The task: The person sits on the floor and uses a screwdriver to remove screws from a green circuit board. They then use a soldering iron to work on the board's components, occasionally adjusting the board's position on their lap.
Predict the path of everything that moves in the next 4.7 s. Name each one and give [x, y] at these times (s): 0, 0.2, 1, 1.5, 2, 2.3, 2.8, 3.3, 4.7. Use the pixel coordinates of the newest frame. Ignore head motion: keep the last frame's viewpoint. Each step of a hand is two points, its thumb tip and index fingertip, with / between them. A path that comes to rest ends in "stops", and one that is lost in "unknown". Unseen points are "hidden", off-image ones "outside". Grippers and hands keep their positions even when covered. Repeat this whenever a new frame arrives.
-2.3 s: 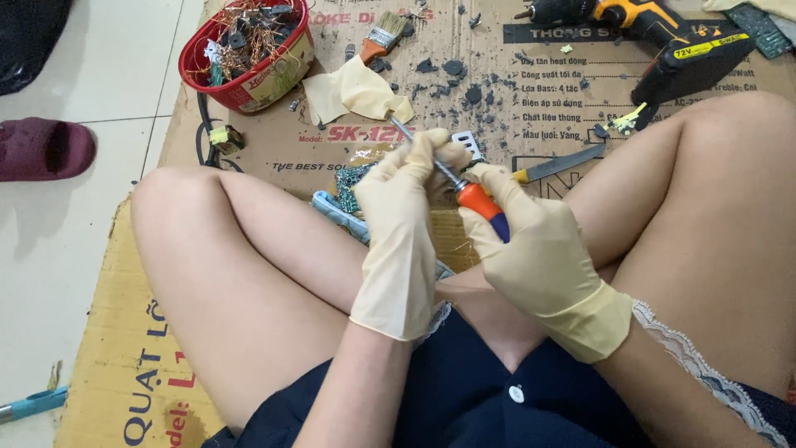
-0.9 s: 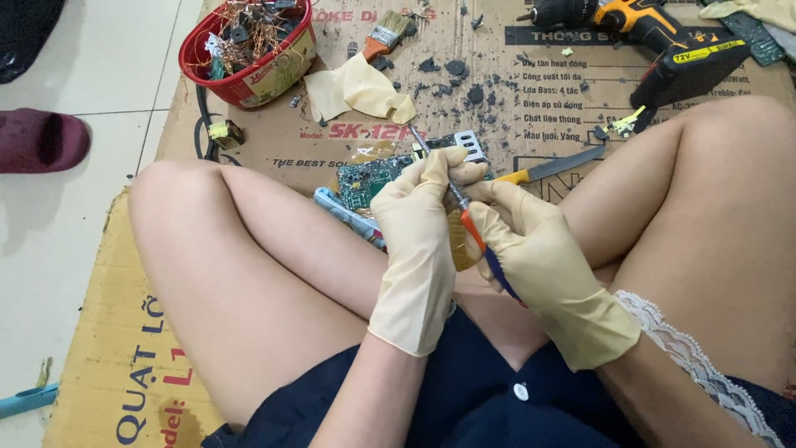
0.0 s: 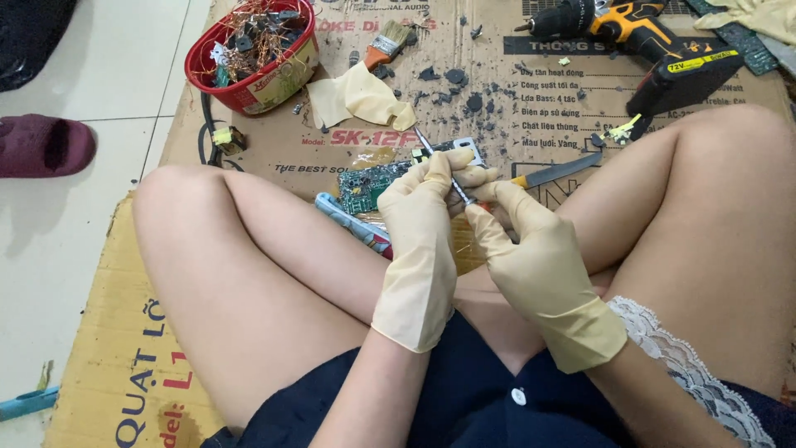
screwdriver with orange and blue handle: [479, 217] [486, 219] [500, 247] [506, 211] [501, 223] [500, 224] [488, 228] [490, 230] [493, 250]
metal screwdriver shaft: [442, 167] [451, 168] [458, 171] [455, 153] [461, 165] [457, 164] [448, 167] [448, 169] [464, 173]
left hand: [433, 155]/[458, 156] [444, 154]/[467, 154] [499, 199]/[496, 191] [484, 189]/[482, 197] [456, 154]/[475, 143] [453, 148]/[466, 142] [440, 157]/[459, 142] [441, 153]/[453, 145] [455, 151]/[475, 150]
right hand: [469, 210]/[474, 195] [478, 207]/[484, 196] [500, 193]/[492, 231] [486, 219]/[494, 162] [487, 228]/[495, 192] [485, 230]/[493, 196] [473, 227]/[466, 211] [473, 231]/[476, 202] [485, 201]/[477, 259]

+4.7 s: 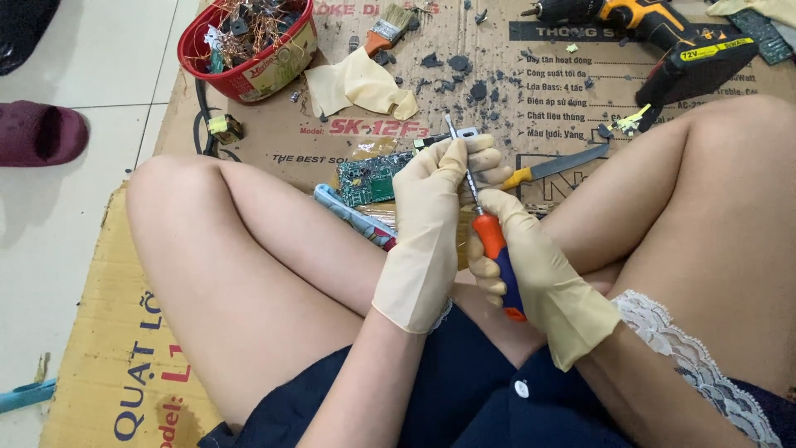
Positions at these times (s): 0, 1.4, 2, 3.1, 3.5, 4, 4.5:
screwdriver with orange and blue handle: [493, 241] [476, 225] [480, 210] [450, 106] [461, 119] [474, 41] [467, 99]
metal screwdriver shaft: [464, 163] [447, 192] [449, 178] [440, 121] [438, 104] [423, 17] [433, 72]
left hand: [455, 140]/[475, 140] [430, 156]/[448, 155] [444, 135]/[453, 144] [437, 149]/[421, 105] [436, 143]/[415, 102] [417, 134]/[411, 98] [432, 55]/[444, 51]
right hand: [485, 192]/[476, 251] [469, 211]/[477, 255] [474, 210]/[477, 243] [451, 108]/[465, 120] [455, 117]/[468, 134] [466, 49]/[477, 51] [470, 97]/[467, 118]

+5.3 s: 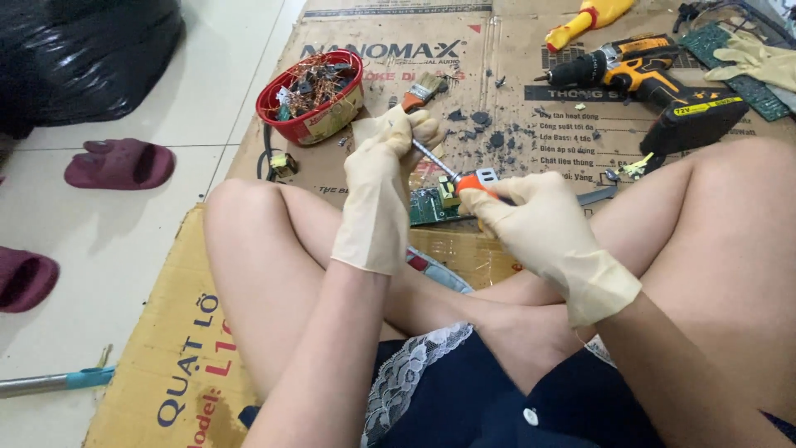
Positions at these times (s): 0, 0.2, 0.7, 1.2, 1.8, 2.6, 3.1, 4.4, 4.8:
screwdriver with orange and blue handle: [476, 189] [477, 194] [470, 214] [489, 218] [483, 214] [479, 217] stops
metal screwdriver shaft: [433, 159] [432, 149] [388, 155] [407, 186] [404, 177] [416, 177] [414, 180] [453, 185] [447, 192]
left hand: [407, 114]/[407, 115] [410, 99]/[417, 102] [347, 116]/[345, 112] [356, 149]/[372, 149] [353, 154]/[368, 157] [360, 148]/[373, 152] [358, 147]/[372, 150] [445, 160]/[455, 156] [429, 150]/[438, 155]
right hand: [468, 193]/[475, 201] [458, 199]/[469, 200] [460, 224]/[473, 216] [484, 206]/[481, 189] [478, 214]/[472, 188] [467, 224]/[462, 199] [470, 223]/[465, 196] [481, 223]/[477, 205] [479, 227]/[470, 225]

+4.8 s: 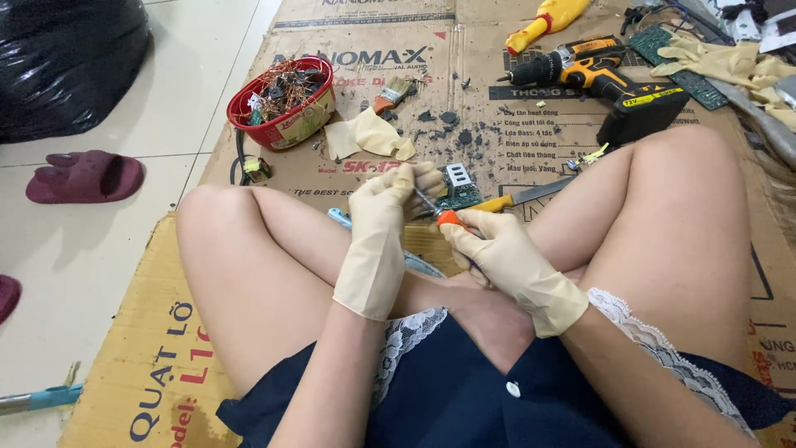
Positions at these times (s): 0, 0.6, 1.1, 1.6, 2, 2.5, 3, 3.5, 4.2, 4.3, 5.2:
screwdriver with orange and blue handle: [451, 223] [460, 252] [461, 249] [475, 233] [465, 214] [472, 216] [464, 223] [465, 227] [440, 230] [441, 229] [448, 224]
metal screwdriver shaft: [423, 198] [406, 198] [417, 199] [430, 167] [428, 166] [420, 168] [424, 181] [427, 185] [405, 192] [406, 191] [418, 188]
left hand: [404, 159]/[413, 164] [365, 154]/[386, 155] [391, 163]/[412, 163] [452, 196]/[461, 192] [447, 195]/[450, 190] [455, 191]/[453, 192] [417, 160]/[425, 154] [422, 165]/[426, 160] [395, 167]/[403, 166] [393, 168]/[403, 167] [405, 163]/[416, 158]
right hand: [453, 230]/[445, 228] [441, 231]/[431, 245] [447, 220]/[439, 252] [475, 205]/[471, 238] [459, 206]/[455, 234] [450, 219]/[465, 212] [450, 223]/[453, 228] [440, 229]/[458, 217] [420, 237]/[420, 200] [423, 237]/[423, 202] [431, 227]/[438, 200]

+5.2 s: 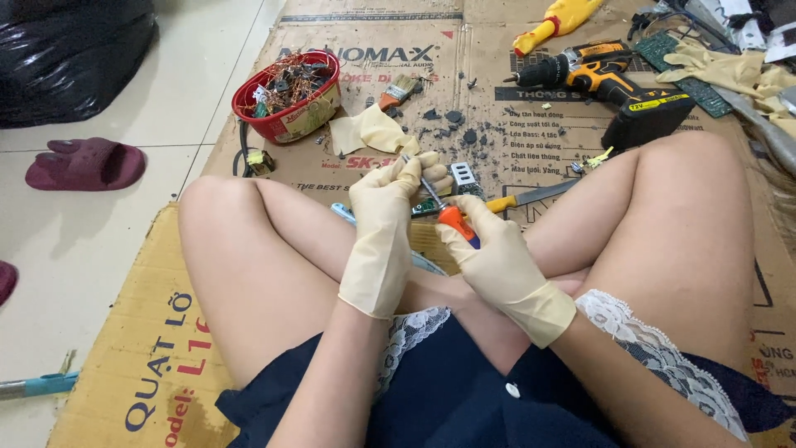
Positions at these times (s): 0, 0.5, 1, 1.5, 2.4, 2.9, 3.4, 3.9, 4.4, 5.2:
screwdriver with orange and blue handle: [455, 223] [452, 226] [456, 223] [459, 225] [458, 224] [463, 222] [472, 226] [486, 213] [475, 174] [452, 174]
metal screwdriver shaft: [427, 185] [419, 186] [423, 180] [425, 182] [422, 177] [425, 175] [443, 185] [461, 193] [452, 166] [438, 170]
left hand: [414, 160]/[425, 156] [400, 156]/[408, 155] [416, 169]/[426, 170] [418, 172]/[431, 170] [415, 165]/[427, 167] [424, 163]/[430, 163] [443, 181]/[449, 181] [431, 196]/[416, 171] [434, 198]/[425, 172] [433, 199]/[426, 178]
right hand: [438, 225]/[445, 199] [431, 231]/[433, 196] [443, 229]/[444, 198] [439, 229]/[447, 207] [441, 229]/[448, 199] [444, 230]/[459, 204] [460, 230]/[471, 220] [474, 222]/[480, 220] [472, 175]/[478, 181] [449, 172]/[469, 191]

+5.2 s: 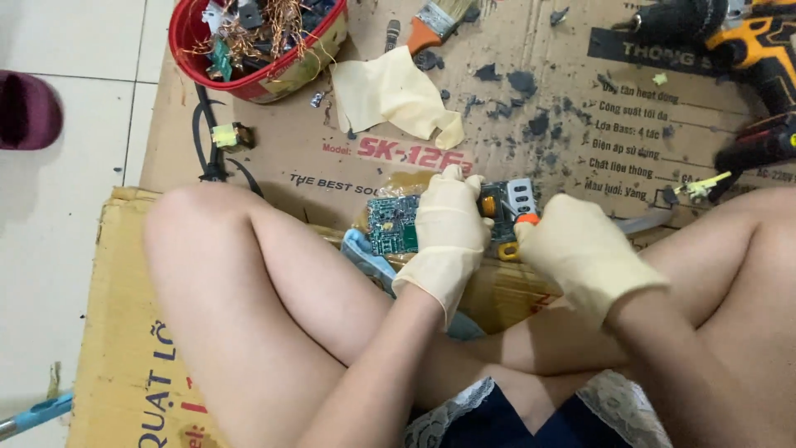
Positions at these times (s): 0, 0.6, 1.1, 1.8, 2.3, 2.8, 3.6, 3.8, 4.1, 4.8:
screwdriver with orange and blue handle: [527, 221] [520, 229] [512, 217] [514, 243] [584, 229] [517, 296] [516, 340] [517, 331] [514, 326] [506, 320]
metal screwdriver shaft: [506, 205] [507, 208] [506, 210] [506, 213] hidden hidden hidden [500, 296] [494, 290] [467, 273]
left hand: [486, 225]/[480, 185] [487, 223]/[475, 183] [486, 225]/[473, 183] [488, 229]/[474, 194] [489, 228]/[477, 187] [515, 245]/[501, 227] [505, 288]/[520, 284] [516, 267]/[511, 251] [488, 255]/[508, 253] [423, 222]/[455, 220]
right hand: [527, 232]/[545, 244] [514, 235]/[523, 250] [518, 238]/[535, 253] [500, 244]/[511, 253] [574, 224]/[563, 251] [519, 275]/[515, 317] [513, 319]/[497, 299] [510, 338]/[509, 309] [507, 331]/[507, 307] [483, 330]/[497, 302]

